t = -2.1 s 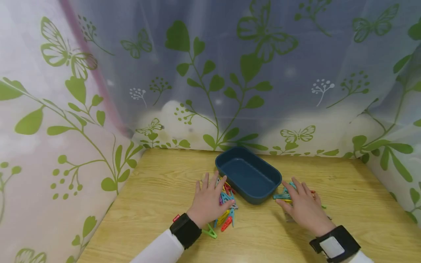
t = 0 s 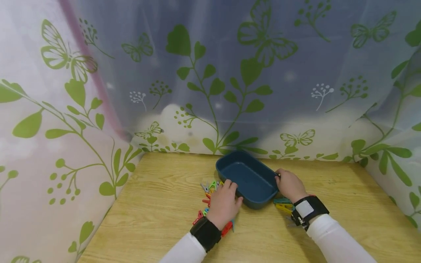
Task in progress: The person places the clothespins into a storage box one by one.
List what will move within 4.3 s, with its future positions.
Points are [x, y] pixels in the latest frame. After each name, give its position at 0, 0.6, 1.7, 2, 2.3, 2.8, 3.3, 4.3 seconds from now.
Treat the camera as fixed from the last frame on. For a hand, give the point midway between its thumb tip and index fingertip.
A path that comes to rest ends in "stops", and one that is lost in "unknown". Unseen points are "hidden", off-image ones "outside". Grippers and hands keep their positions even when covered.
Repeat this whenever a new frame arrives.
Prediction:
dark blue storage box: [248, 180] [248, 180] [253, 183] [255, 185] [256, 187] [258, 192] [259, 194] [259, 196]
right hand: [273, 174] [273, 178] [276, 193] [277, 196] [278, 200] [280, 207] [280, 204] [280, 195]

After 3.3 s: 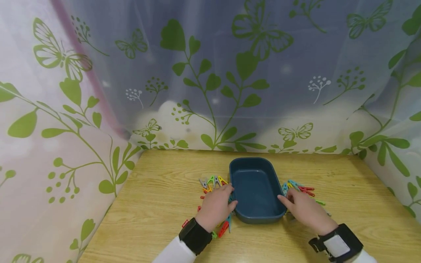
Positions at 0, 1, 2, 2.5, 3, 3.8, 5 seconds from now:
dark blue storage box: [257, 189] [257, 191] [260, 199] [258, 203] [257, 206] stops
left hand: [234, 191] [234, 192] [235, 200] [233, 203] [231, 207] [231, 208] [230, 210]
right hand: [278, 198] [278, 189] [280, 198] [279, 202] [278, 205] stops

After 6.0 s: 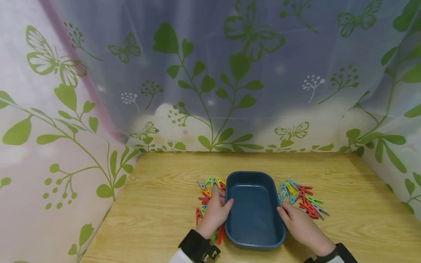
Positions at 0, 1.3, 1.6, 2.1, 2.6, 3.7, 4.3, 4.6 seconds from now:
yellow clothespin: [291, 188] hidden hidden [289, 187] [289, 182] [256, 221] stops

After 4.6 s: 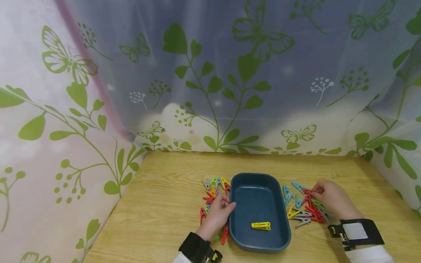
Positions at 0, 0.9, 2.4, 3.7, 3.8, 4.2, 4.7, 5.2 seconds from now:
red clothespin: [309, 192] [311, 193] [262, 214] stops
right hand: [307, 191] [313, 195] [266, 213] [296, 188] [301, 187] [320, 198] [321, 201] [324, 196]

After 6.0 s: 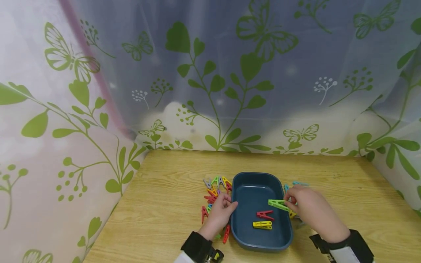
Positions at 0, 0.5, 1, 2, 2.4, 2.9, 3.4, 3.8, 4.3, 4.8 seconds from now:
green clothespin: [278, 205] [264, 220] [262, 226] [265, 232] stops
light blue clothespin: [300, 183] [300, 183] [300, 183] [300, 183] [300, 183] [300, 183] [300, 183] [299, 185] [298, 179] [278, 179]
right hand: [280, 201] [267, 214] [263, 219] [262, 221] [268, 205] [292, 183] [301, 185] [302, 187] [300, 181] [282, 183]

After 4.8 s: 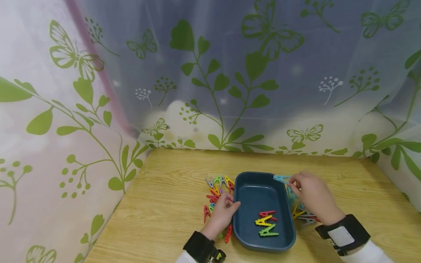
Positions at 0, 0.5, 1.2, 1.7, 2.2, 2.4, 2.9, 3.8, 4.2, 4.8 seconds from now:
light blue clothespin: [282, 179] [268, 212] [268, 226] stops
light blue clothespin: [292, 198] [292, 198] [292, 198] [292, 198] [292, 198] [292, 198] [293, 198] [295, 198] [296, 190] [270, 213]
right hand: [285, 183] [273, 213] [272, 223] [278, 204] [292, 191] [291, 191] [289, 191] [292, 194] [297, 188] [273, 209]

